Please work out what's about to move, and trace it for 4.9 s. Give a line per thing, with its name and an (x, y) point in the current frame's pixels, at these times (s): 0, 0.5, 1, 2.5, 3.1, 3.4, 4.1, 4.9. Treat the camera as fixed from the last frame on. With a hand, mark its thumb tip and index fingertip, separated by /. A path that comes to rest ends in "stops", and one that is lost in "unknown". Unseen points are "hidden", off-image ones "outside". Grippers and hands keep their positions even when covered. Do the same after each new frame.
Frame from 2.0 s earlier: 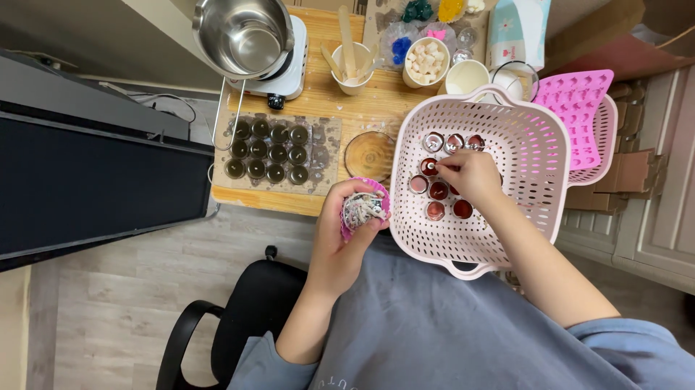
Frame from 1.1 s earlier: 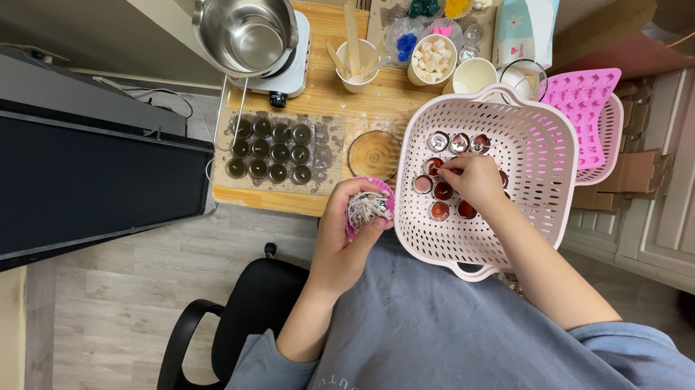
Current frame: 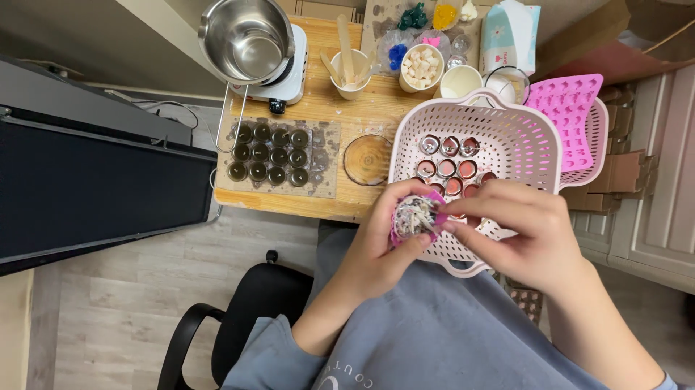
pink silicone cup of candle wicks: (417, 216) (444, 216) (442, 208) (438, 206) (427, 203) (412, 203) (389, 207) (394, 203)
candle wick with metal tab: hidden hidden hidden (451, 202) (459, 207) (501, 173) (455, 172) (456, 165)
left hand: (428, 235)/(427, 192) (444, 236)/(457, 185) (440, 225)/(458, 176) (443, 206)/(446, 202) (426, 199)/(434, 194) (414, 201)/(421, 194) (393, 207)/(397, 199) (400, 202)/(403, 194)
right hand: (452, 226)/(448, 208) (461, 222)/(469, 207) (466, 209)/(466, 204) (460, 217)/(465, 208) (481, 218)/(486, 213) (510, 175)/(517, 172) (460, 177)/(462, 174) (460, 172)/(465, 166)

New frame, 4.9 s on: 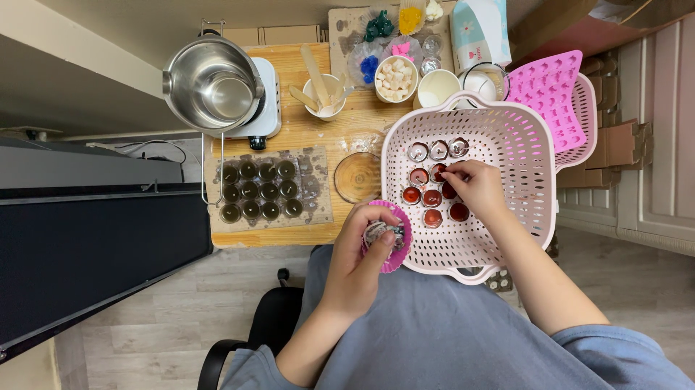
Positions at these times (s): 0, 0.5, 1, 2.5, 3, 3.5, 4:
pink silicone cup of candle wicks: (386, 235) (405, 236) (424, 235) (425, 232) (397, 233) (388, 236) (389, 234)
candle wick with metal tab: hidden hidden hidden (446, 236) (477, 177) (454, 174) (454, 173)
left hand: (391, 233)/(392, 224) (398, 233)/(412, 204) (428, 237)/(429, 205) (433, 233)/(433, 226) (431, 273)/(406, 200) (421, 284)/(388, 202) (421, 280)/(390, 200)
right hand: (446, 175)/(449, 169) (460, 196)/(461, 190) (441, 259)/(441, 236) (459, 241)/(460, 227) (483, 177)/(486, 170) (460, 174)/(462, 172) (458, 174)/(460, 172)

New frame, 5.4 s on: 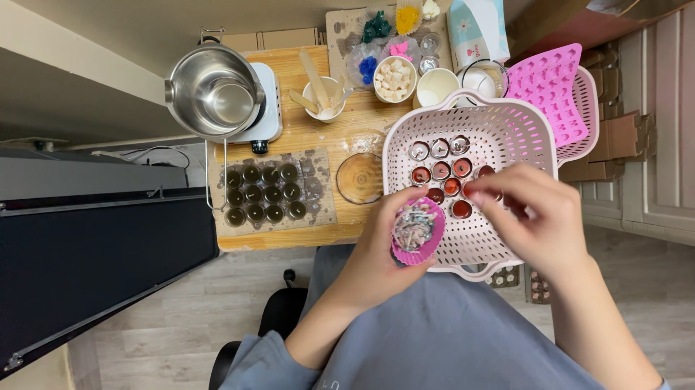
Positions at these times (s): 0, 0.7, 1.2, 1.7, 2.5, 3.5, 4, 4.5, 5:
pink silicone cup of candle wicks: (417, 230) (435, 234) (435, 232) (439, 233) (442, 226) (444, 224) (443, 224) stops
left hand: (433, 258)/(418, 191) (458, 267)/(443, 191) (452, 265)/(443, 195) (460, 271)/(444, 194) (447, 228)/(447, 207) (429, 221)/(446, 199) (442, 228)/(447, 200) (432, 217)/(440, 206) (430, 212)/(436, 207)
right hand: (477, 192)/(480, 182) (451, 239)/(451, 225) (452, 250)/(438, 230) (453, 240)/(450, 225) (452, 218)/(456, 213) (456, 240)/(465, 227) (457, 234)/(466, 217) (452, 242)/(458, 224) (453, 238)/(459, 230)

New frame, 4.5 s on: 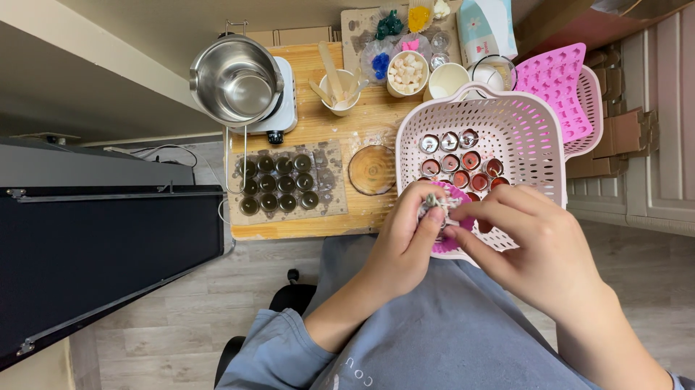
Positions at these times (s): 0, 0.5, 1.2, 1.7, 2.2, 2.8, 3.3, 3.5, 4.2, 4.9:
pink silicone cup of candle wicks: (445, 217) (442, 216) (442, 215) (442, 216) (418, 214) (392, 219) (389, 218) (389, 217) (401, 214) (426, 213)
candle wick with metal tab: hidden hidden (449, 209) (446, 204) (521, 158) (418, 188) stops
left hand: (436, 210)/(445, 199) (434, 205)/(440, 200) (454, 229)/(448, 199) (439, 214)/(442, 205) (416, 215)/(417, 204) (389, 217)/(390, 205) (388, 217)/(388, 208) (388, 215)/(389, 207) (378, 214)/(404, 199) (421, 215)/(428, 193)
right hand: (456, 234)/(462, 217) (457, 230)/(463, 223) (469, 218)/(463, 211) (463, 212)/(465, 206) (535, 161)/(542, 161) (426, 190)/(428, 185) (424, 191)/(426, 186) (424, 190)/(427, 186) (441, 179)/(445, 169) (437, 225)/(440, 214)

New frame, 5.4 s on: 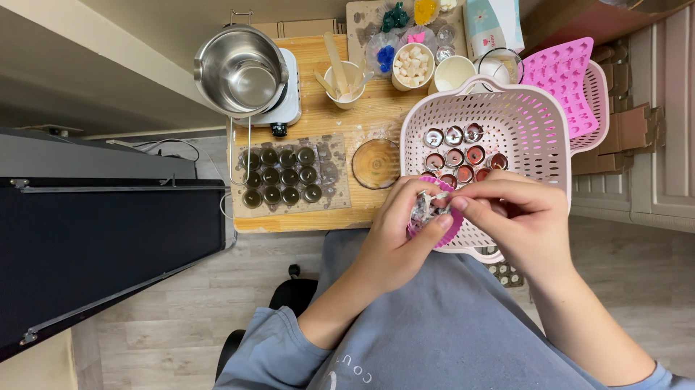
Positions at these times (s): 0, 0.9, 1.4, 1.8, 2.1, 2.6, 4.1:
pink silicone cup of candle wicks: (435, 211) (420, 215) (412, 222) (411, 222) (410, 220) (410, 219) (456, 207)
candle wick with metal tab: (441, 196) (470, 180) (459, 180) (458, 181) (457, 181) (456, 183) (467, 172)
left hand: (447, 218)/(439, 195) (430, 218)/(424, 205) (422, 228)/(414, 211) (421, 227)/(413, 208) (420, 226)/(412, 208) (421, 225)/(411, 206) (450, 211)/(454, 186)
right hand: (458, 205)/(459, 195) (484, 182)/(484, 177) (467, 186)/(467, 179) (464, 185)/(463, 180) (463, 187)/(463, 182) (460, 188)/(461, 184) (469, 220)/(473, 207)

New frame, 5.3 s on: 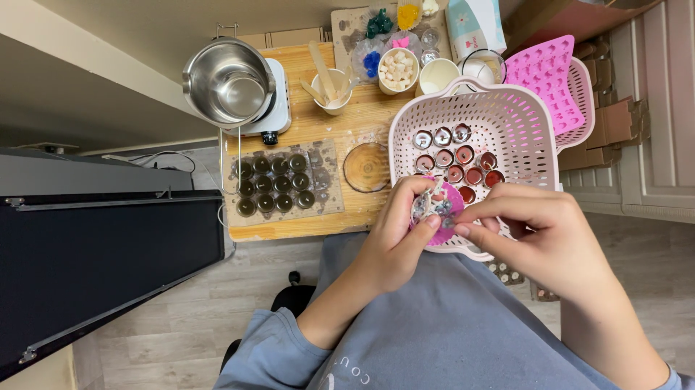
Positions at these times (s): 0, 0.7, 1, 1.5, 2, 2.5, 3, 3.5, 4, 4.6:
pink silicone cup of candle wicks: (438, 209) (425, 212) (424, 216) (415, 216) (417, 214) (427, 209) (437, 216) (444, 217) stops
candle wick with metal tab: (447, 222) (497, 174) (472, 181) (472, 183) (471, 184) (478, 175) stops
left hand: (433, 217)/(436, 188) (426, 219)/(426, 195) (423, 224)/(418, 198) (418, 225)/(412, 201) (418, 222)/(414, 199) (428, 217)/(424, 192) (444, 226)/(439, 199) (454, 224)/(446, 204) (459, 224)/(453, 203) (455, 223)/(452, 202)
right hand: (463, 232)/(463, 221) (516, 182)/(518, 173) (479, 181)/(485, 178) (476, 186)/(479, 182) (475, 186)/(481, 185) (476, 197)/(480, 188) (458, 225)/(458, 212) (467, 220)/(469, 209) (467, 213)/(470, 208) (464, 210)/(466, 205)

